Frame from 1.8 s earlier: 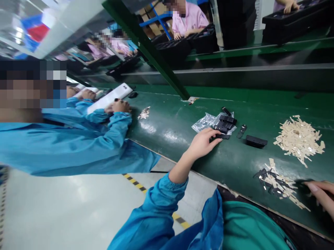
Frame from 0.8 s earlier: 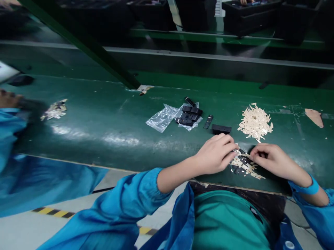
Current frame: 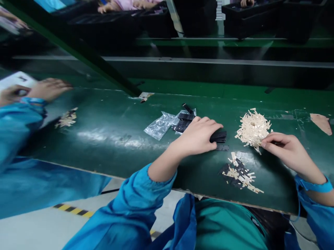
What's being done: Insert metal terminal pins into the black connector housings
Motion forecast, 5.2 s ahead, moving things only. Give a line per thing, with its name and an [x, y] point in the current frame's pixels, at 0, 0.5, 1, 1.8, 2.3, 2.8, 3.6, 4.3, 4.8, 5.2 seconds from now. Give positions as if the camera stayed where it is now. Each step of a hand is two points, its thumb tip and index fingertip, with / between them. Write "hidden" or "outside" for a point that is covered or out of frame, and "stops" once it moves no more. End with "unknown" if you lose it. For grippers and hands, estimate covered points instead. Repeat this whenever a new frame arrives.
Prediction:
small black and gold terminal strip: [258, 145] [250, 142] [253, 142] [260, 146] [255, 146] [254, 147] [255, 145] [255, 143] [255, 145] [257, 147]
left hand: [215, 143]/[224, 130] [236, 135]/[235, 133] [250, 141]/[253, 149] [251, 147]/[248, 148] [251, 147]/[252, 148] [250, 149]/[253, 150] [251, 146]/[253, 145] [256, 150]/[253, 150] [256, 150]/[255, 151] [263, 147]/[253, 153]
right hand: [262, 144]/[261, 148] [253, 142]/[252, 147] [255, 145]/[254, 148] [263, 148]/[264, 155] [261, 147]/[259, 149] [258, 147]/[253, 150] [257, 145]/[258, 148] [257, 143]/[258, 145] [257, 144]/[258, 146] [256, 149]/[257, 152]

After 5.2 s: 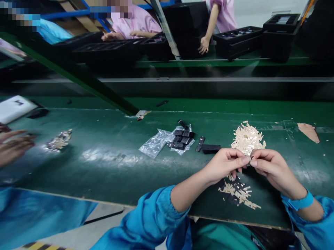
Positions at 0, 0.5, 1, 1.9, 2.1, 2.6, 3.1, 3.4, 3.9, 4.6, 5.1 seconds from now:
flat black connector housing: hidden [218, 163] [234, 144] [239, 157] stops
small black and gold terminal strip: [250, 160] [250, 158] [244, 153] [244, 154] [245, 154] [244, 154] [244, 154] stops
left hand: [254, 161]/[247, 166] [216, 166]/[214, 161] [236, 151]/[237, 140] [238, 165]/[240, 141] [239, 164]/[240, 141] [239, 167]/[242, 143] [239, 167]/[242, 143] [240, 166]/[243, 143] stops
right hand: [249, 163]/[251, 165] [251, 158]/[253, 163] [244, 152]/[245, 153] [246, 155]/[245, 156] [246, 155]/[246, 156] [245, 155]/[245, 156] [243, 155]/[244, 157] [243, 155]/[245, 157] [244, 155]/[245, 157] [243, 155]/[245, 158] [244, 158]/[245, 159]

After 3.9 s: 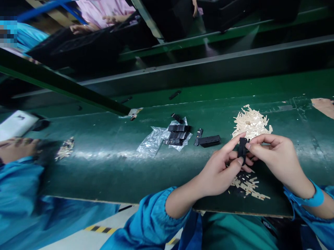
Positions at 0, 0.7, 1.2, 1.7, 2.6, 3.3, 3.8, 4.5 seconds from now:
right hand: [246, 146]/[248, 148] [246, 146]/[249, 149] [248, 150]/[249, 150] [247, 155]/[249, 149] [243, 150]/[248, 156] [245, 153]/[251, 157] [238, 152]/[248, 157] [246, 146]/[250, 155]

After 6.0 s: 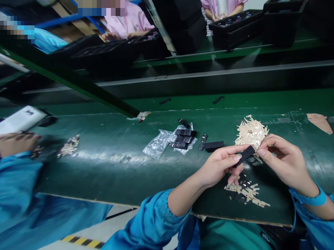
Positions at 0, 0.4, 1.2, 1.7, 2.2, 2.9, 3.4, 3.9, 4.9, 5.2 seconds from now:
flat black connector housing: [244, 156] [246, 157] [327, 149] [329, 152] outside outside stops
small black and gold terminal strip: hidden hidden hidden hidden hidden [245, 161] [252, 157] [253, 151] [260, 148] [257, 151]
left hand: [242, 158]/[251, 146] [243, 159]/[253, 150] [240, 173]/[244, 167] [241, 176]/[241, 177] [241, 172]/[239, 176] [242, 161]/[247, 156] [248, 190]/[246, 178] [253, 149]/[249, 149] [249, 142]/[246, 144] [253, 153]/[259, 152]
right hand: [257, 150]/[260, 155] [255, 151]/[261, 153] [322, 160]/[330, 155] [245, 181]/[247, 184] outside [248, 173]/[243, 173] [255, 159]/[254, 163] [254, 153]/[252, 162] [265, 151]/[263, 159] [264, 152]/[263, 161]

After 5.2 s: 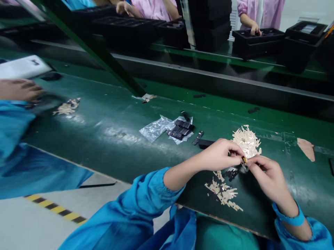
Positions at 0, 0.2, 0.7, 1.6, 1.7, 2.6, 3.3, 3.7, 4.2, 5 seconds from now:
small black and gold terminal strip: [244, 161] [238, 162] [234, 160] [234, 156] [233, 157] [238, 158] [239, 155] [240, 155] [240, 156] [243, 153]
left hand: [240, 161]/[245, 162] [234, 165]/[237, 166] [227, 161]/[234, 161] [229, 159]/[235, 162] [229, 160]/[234, 162] [235, 158]/[236, 162] [237, 158]/[238, 160] [240, 156]/[239, 160] [228, 145]/[226, 146] [211, 140]/[209, 142]
right hand: [250, 164]/[247, 171] [243, 165]/[241, 172] [237, 160]/[236, 167] [237, 160]/[234, 160] [237, 160]/[233, 162] [239, 159]/[240, 159] [239, 156]/[241, 155] [239, 157]/[241, 160] [239, 157]/[242, 162] [241, 154]/[243, 160]

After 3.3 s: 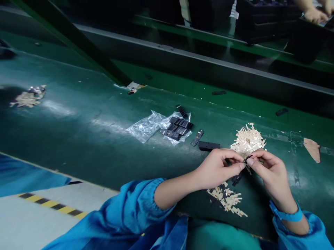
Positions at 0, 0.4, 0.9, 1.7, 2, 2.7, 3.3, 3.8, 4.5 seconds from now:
flat black connector housing: hidden hidden hidden [208, 141] [214, 135] [240, 159] [242, 160] stops
left hand: [245, 166]/[246, 167] [250, 165]/[247, 167] [236, 152]/[233, 151] [214, 142]/[211, 143] [218, 136]/[215, 139] [240, 166]/[246, 147] [240, 168]/[247, 146] [241, 169]/[248, 149] [242, 170]/[249, 150]
right hand: [247, 161]/[249, 160] [247, 164]/[249, 167] [248, 164]/[249, 168] [249, 160]/[251, 165] [251, 162]/[251, 164] [250, 160]/[249, 162] stops

